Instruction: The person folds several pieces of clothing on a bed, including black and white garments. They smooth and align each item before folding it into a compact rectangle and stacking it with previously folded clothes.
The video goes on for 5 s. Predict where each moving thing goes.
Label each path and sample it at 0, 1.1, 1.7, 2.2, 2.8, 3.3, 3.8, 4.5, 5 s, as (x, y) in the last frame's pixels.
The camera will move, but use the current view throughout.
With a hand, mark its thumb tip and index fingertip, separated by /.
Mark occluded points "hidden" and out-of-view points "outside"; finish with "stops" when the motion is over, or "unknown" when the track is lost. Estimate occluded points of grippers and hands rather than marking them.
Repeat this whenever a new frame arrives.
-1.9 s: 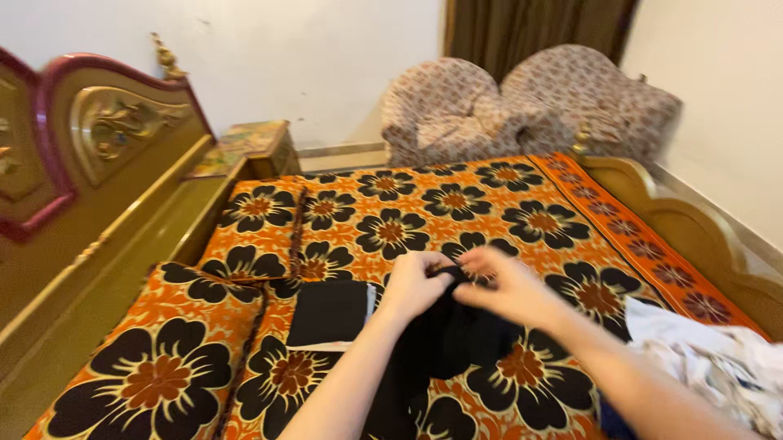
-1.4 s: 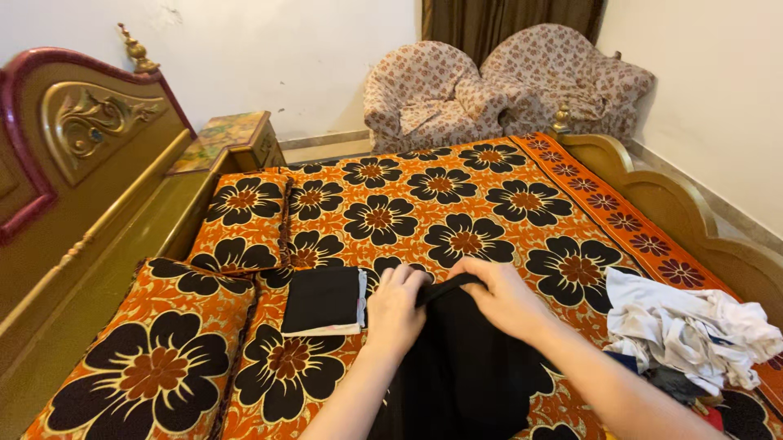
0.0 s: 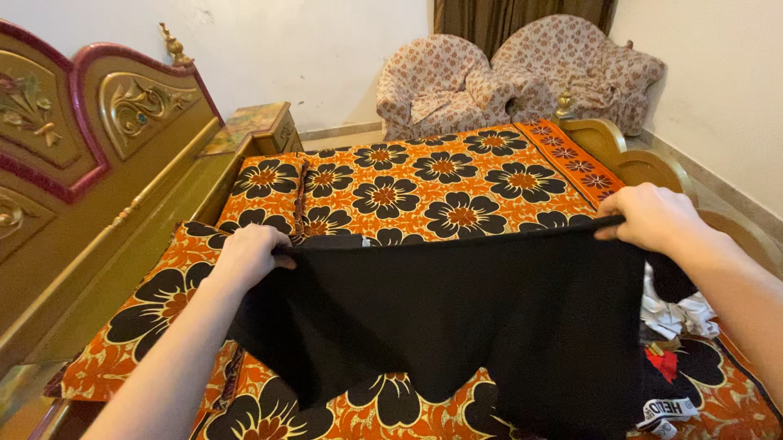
black T-shirt: (453, 312) (392, 179) (427, 281) (426, 334) (419, 326) (422, 332) (426, 338) (434, 333) (455, 339)
left hand: (287, 265)/(286, 252) (247, 188)/(260, 177) (270, 317)/(285, 311) (265, 416)/(280, 413) (277, 378)/(283, 375) (288, 345)/(287, 345) (293, 343)/(290, 348) (402, 336)/(400, 312) (443, 327)/(446, 303)
right hand: (599, 240)/(604, 220) (544, 144)/(530, 119) (586, 291)/(568, 279) (610, 368)/(602, 369) (567, 306)/(560, 300) (534, 280)/(531, 278) (528, 269)/(536, 269) (500, 328)/(512, 303) (563, 315)/(562, 309)

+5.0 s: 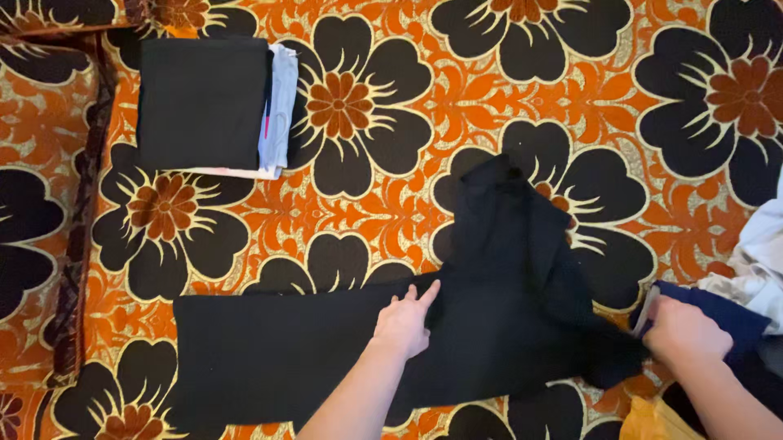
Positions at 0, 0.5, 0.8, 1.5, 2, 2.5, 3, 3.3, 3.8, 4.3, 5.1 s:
black T-shirt: (440, 342) (440, 342) (456, 330) (469, 314) (468, 329) (425, 332) (465, 313) (469, 308) (479, 324) (441, 333) (438, 339)
left hand: (422, 337)/(438, 279) (430, 319)/(437, 282) (450, 293)/(455, 279) (475, 263)/(474, 253) (465, 262)/(458, 256) (493, 296)/(471, 276) (469, 252)/(459, 247) (480, 228)/(453, 210) (486, 296)/(493, 289) (547, 316)/(555, 284) (562, 342)/(565, 291)
right hand: (649, 332)/(651, 308) (539, 255)/(548, 242) (537, 244)/(558, 246) (557, 214)/(567, 201) (561, 276)/(563, 269) (562, 305)/(558, 298) (561, 244)/(563, 229) (527, 211)/(535, 191) (594, 289)/(592, 285) (594, 304)/(614, 277) (610, 337)/(605, 318)

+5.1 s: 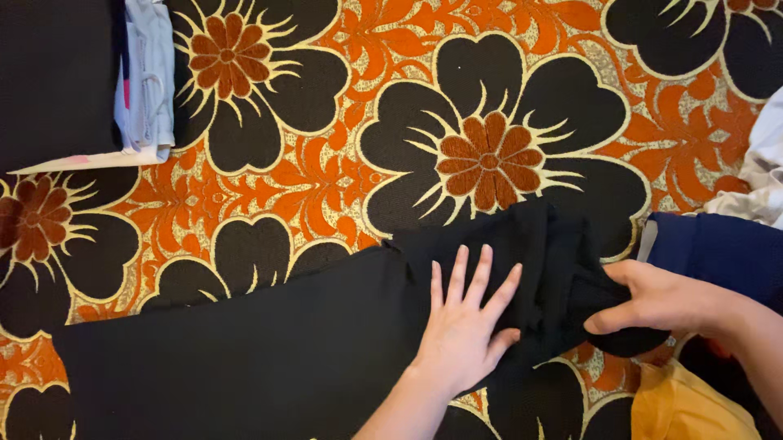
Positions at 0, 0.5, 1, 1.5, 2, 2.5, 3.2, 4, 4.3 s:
black T-shirt: (355, 342) (263, 367) (231, 358) (200, 369) (205, 372) (215, 353) (195, 364) (222, 341) (207, 348)
left hand: (515, 338)/(514, 268) (374, 309)/(417, 310) (305, 362)/(314, 325) (306, 381)/(262, 361) (214, 408)/(208, 361) (255, 430)/(249, 373) (258, 312)/(240, 294) (241, 315)/(218, 296) (262, 320)/(225, 287)
right hand: (586, 326)/(583, 299) (417, 403)/(408, 328) (395, 299)/(394, 281) (307, 358)/(305, 338) (317, 351)/(319, 336) (327, 339)/(325, 317) (323, 298)/(320, 278) (357, 300)/(397, 267) (330, 319)/(351, 297)

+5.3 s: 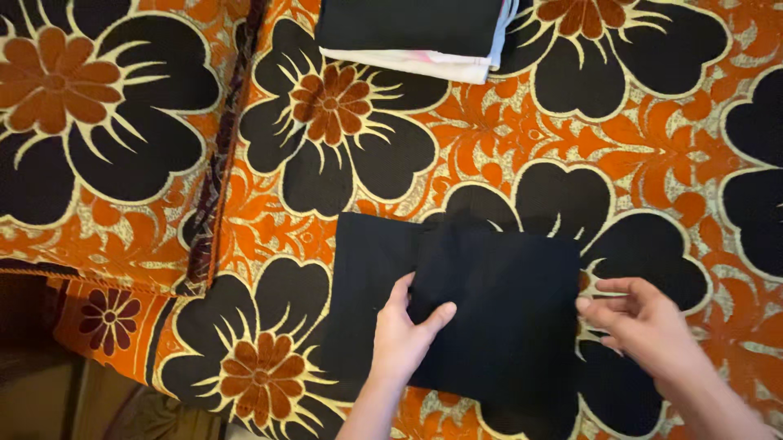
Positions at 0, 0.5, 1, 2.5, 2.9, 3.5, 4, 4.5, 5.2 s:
black T-shirt: (465, 312) (449, 308) (453, 314) (423, 316) (450, 213) outside (500, 5) outside outside
left hand: (448, 305)/(418, 272) (395, 287)/(385, 272) (419, 289)/(398, 269) (362, 275)/(370, 268) (369, 237)/(373, 188) outside (394, 12)/outside outside (484, 23)/outside
right hand: (582, 302)/(594, 289) (513, 313)/(549, 301) (512, 323)/(535, 305) (464, 304)/(473, 289) (533, 204)/(524, 184) outside (564, 1)/outside outside (487, 27)/outside

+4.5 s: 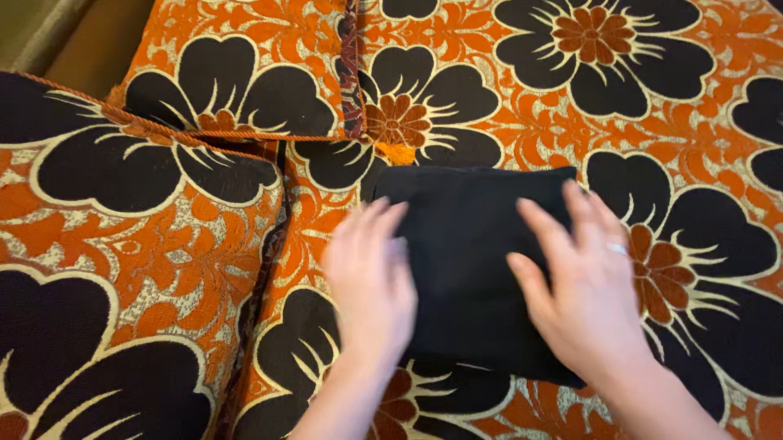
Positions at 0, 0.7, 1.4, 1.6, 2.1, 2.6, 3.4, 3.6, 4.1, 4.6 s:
left hand: (401, 247)/(392, 212) (465, 254)/(448, 203) (439, 247)/(422, 199) (392, 261)/(362, 216) outside/(523, 406) unknown
right hand: (517, 264)/(532, 207) (469, 259)/(478, 210) (485, 287)/(515, 226) (534, 304)/(573, 243) outside unknown

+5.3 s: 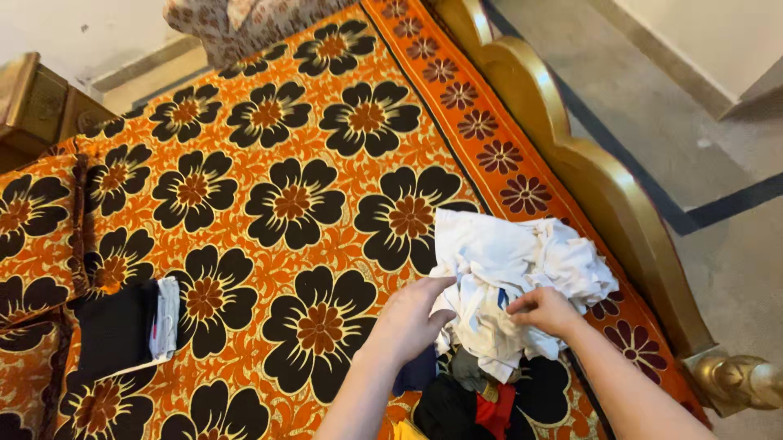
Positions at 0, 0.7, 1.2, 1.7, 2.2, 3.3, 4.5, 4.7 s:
off-white T-shirt with blue stripes: (499, 320) outside outside outside outside outside outside outside
left hand: (452, 316)/(452, 280) outside/(288, 399) outside outside outside unknown
right hand: (516, 320)/(512, 311) outside/(287, 423) outside unknown

